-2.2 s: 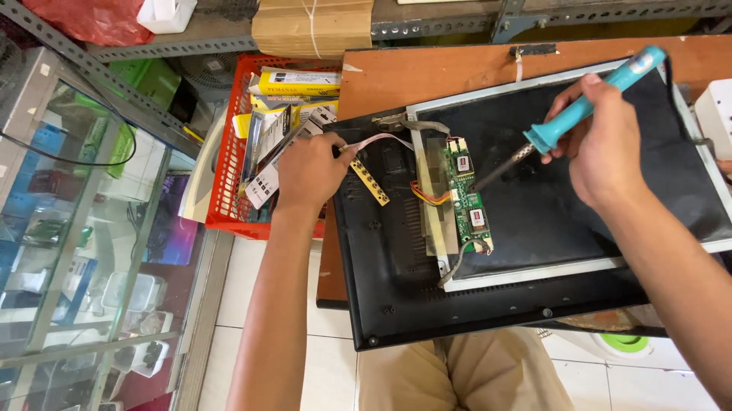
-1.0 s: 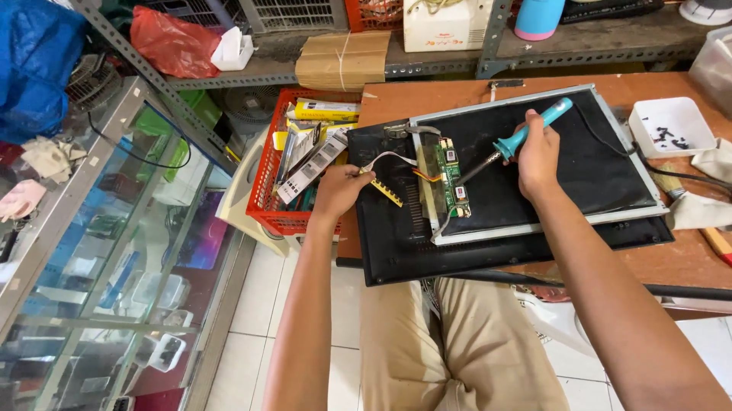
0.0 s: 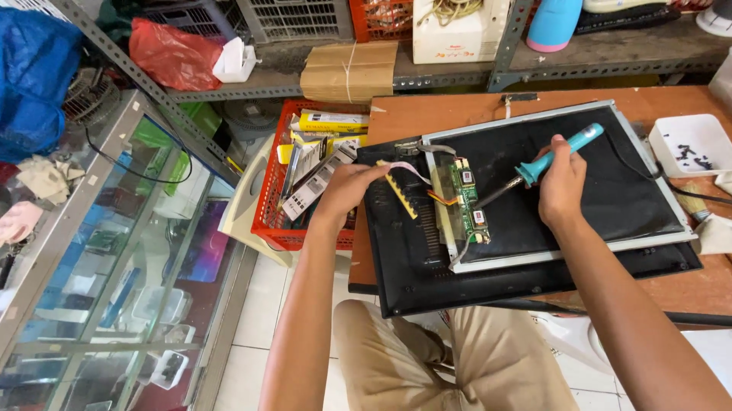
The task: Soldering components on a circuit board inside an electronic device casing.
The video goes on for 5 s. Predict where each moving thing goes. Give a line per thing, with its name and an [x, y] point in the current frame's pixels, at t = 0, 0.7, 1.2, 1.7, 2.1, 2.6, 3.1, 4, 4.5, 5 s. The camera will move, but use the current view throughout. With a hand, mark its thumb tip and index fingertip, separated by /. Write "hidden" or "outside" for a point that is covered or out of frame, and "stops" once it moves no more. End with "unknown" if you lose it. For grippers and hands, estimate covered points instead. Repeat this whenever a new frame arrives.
teal soldering iron: [543, 166] [548, 158] [530, 178] [523, 186] [525, 189] [566, 164] [560, 132] [559, 135] [561, 140] [558, 142]
narrow green and yellow circuit board: [399, 192] [450, 164] [478, 169] [490, 177] [485, 177] [484, 181] [479, 183] stops
left hand: [390, 162]/[385, 173] [441, 130]/[419, 154] [470, 133]/[447, 161] [486, 138]/[461, 167] [470, 152]/[463, 159] [474, 154]/[463, 168] [467, 157]/[467, 160] [470, 149]/[484, 143] [465, 153]/[469, 145] [465, 154]/[469, 147]
right hand: [556, 137]/[536, 163] [553, 128]/[547, 143] [486, 162]/[494, 164] [482, 177]/[486, 180] [486, 179]/[489, 177] [550, 140]/[532, 149] [567, 105]/[540, 128] [554, 114]/[536, 134] [556, 120]/[536, 139] [554, 125]/[538, 142]

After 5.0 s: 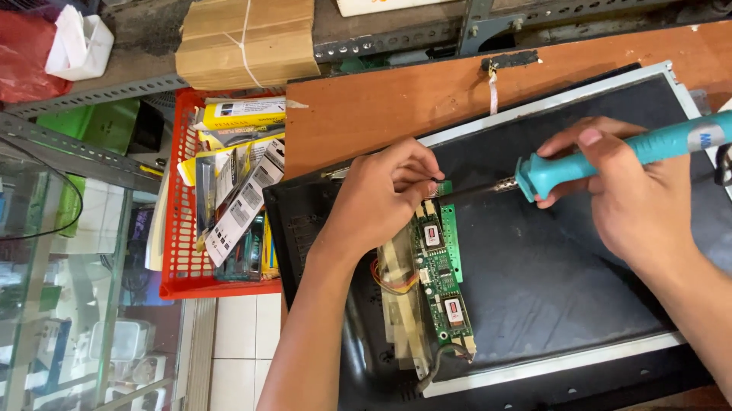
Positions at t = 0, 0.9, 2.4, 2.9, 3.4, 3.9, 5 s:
teal soldering iron: [587, 163] [594, 168] [586, 178] stops
left hand: [432, 186]/[436, 178] [417, 193]/[431, 188] [414, 191]/[429, 192] [413, 195]/[429, 194] [412, 194]/[426, 198] stops
right hand: [581, 133]/[552, 161] [608, 136]/[573, 152] [588, 148]/[554, 161] [600, 145]/[565, 158] [583, 148]/[553, 164] stops

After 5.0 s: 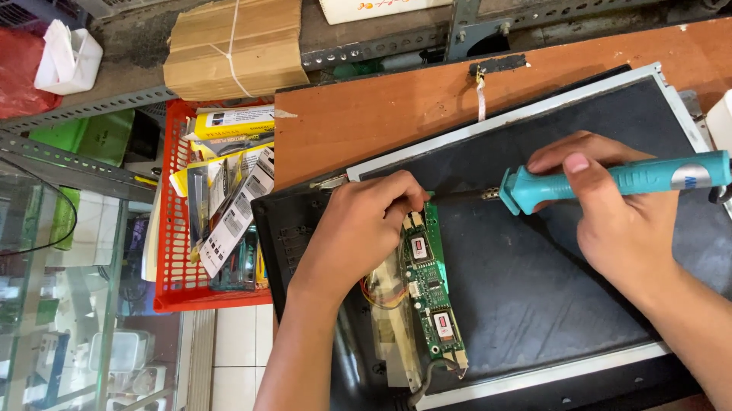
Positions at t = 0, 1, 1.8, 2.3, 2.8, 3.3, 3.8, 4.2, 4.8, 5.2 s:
teal soldering iron: [572, 186] [574, 188] [572, 193] [572, 195] [568, 196] [570, 198] stops
left hand: [397, 209]/[413, 212] [389, 214]/[411, 214] [389, 218]/[410, 218] [384, 221]/[407, 221] [382, 226]/[406, 222] [382, 224]/[406, 223] [380, 224]/[406, 225] [381, 226]/[404, 227] [377, 227]/[401, 226] [387, 226]/[407, 225]
right hand: [570, 153]/[538, 172] [566, 156]/[534, 175] [564, 162]/[538, 176] [566, 166]/[538, 180] [562, 166]/[531, 180] [563, 166]/[534, 182] [563, 171]/[533, 185] [561, 170]/[532, 184] [567, 170]/[539, 184] [561, 171]/[532, 186]

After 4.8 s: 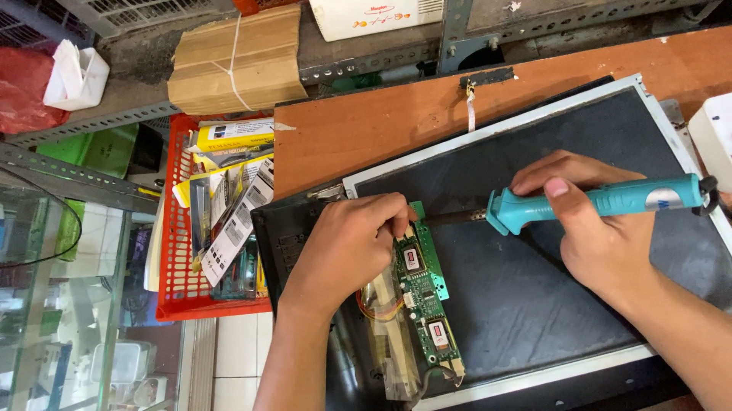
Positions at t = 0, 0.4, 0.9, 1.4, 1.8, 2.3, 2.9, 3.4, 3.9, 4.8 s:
teal soldering iron: [556, 207] [552, 209] [556, 212] [552, 212] [550, 212] [553, 212] [556, 213] [549, 217] [582, 236] [576, 242]
narrow green and yellow circuit board: [430, 250] [428, 250] [428, 250] [426, 251] [427, 251] [428, 252] [426, 252] [424, 250] [430, 248] [446, 237]
left hand: [371, 235]/[394, 234] [381, 233]/[400, 233] [376, 236]/[399, 235] [370, 243]/[391, 240] [368, 243]/[392, 239] [371, 240]/[392, 239] [374, 244]/[398, 239] [374, 241]/[391, 245] [382, 233]/[397, 231] [388, 233]/[409, 231]
right hand: [549, 178]/[525, 191] [544, 179]/[518, 193] [550, 182]/[523, 197] [542, 185]/[517, 198] [543, 185]/[516, 197] [545, 183]/[520, 199] [549, 185]/[522, 199] [541, 191]/[517, 206] [582, 209]/[540, 212] [583, 214]/[551, 221]

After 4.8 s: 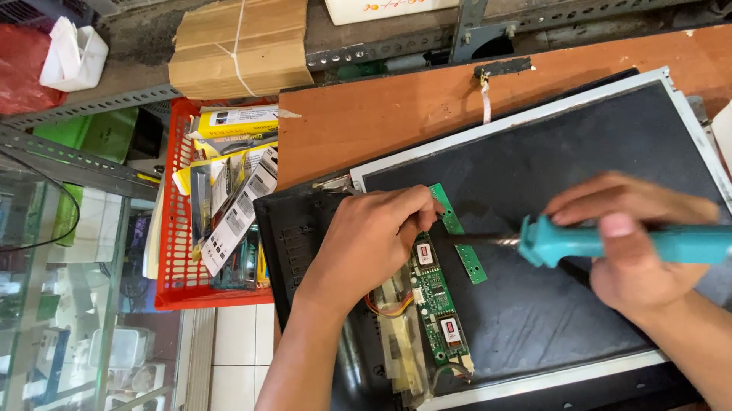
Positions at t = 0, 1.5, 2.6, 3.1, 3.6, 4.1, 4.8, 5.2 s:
teal soldering iron: [597, 242] [585, 202] hidden hidden [577, 200] [573, 205] [562, 209] [562, 210]
narrow green and yellow circuit board: [457, 233] [455, 233] [447, 239] stops
right hand: [608, 213]/[570, 219] [598, 174]/[580, 171] unknown

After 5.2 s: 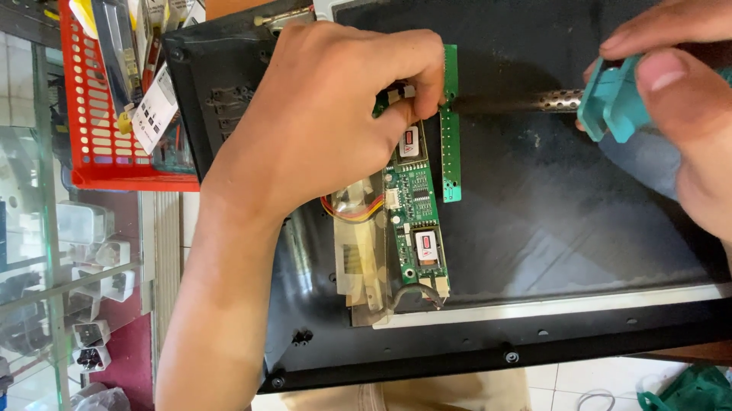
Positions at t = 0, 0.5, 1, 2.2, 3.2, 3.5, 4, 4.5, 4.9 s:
teal soldering iron: [627, 97] [634, 106] [645, 102] [648, 103] [649, 103] [653, 101] [663, 110] [650, 108] [660, 113]
left hand: [379, 107]/[413, 113] [380, 107]/[419, 111] [375, 109]/[414, 113] [375, 113]/[416, 117] [380, 124]/[416, 123] [379, 117]/[424, 122] [380, 116]/[421, 122] [383, 124]/[420, 130] [378, 125]/[419, 133]
right hand: [654, 59]/[612, 49] [662, 68]/[620, 53] [682, 63]/[627, 45] [684, 58]/[628, 46] [686, 57]/[635, 50] [690, 51]/[635, 46] [709, 58]/[639, 50] [688, 45]/[629, 55] [705, 57]/[641, 57]

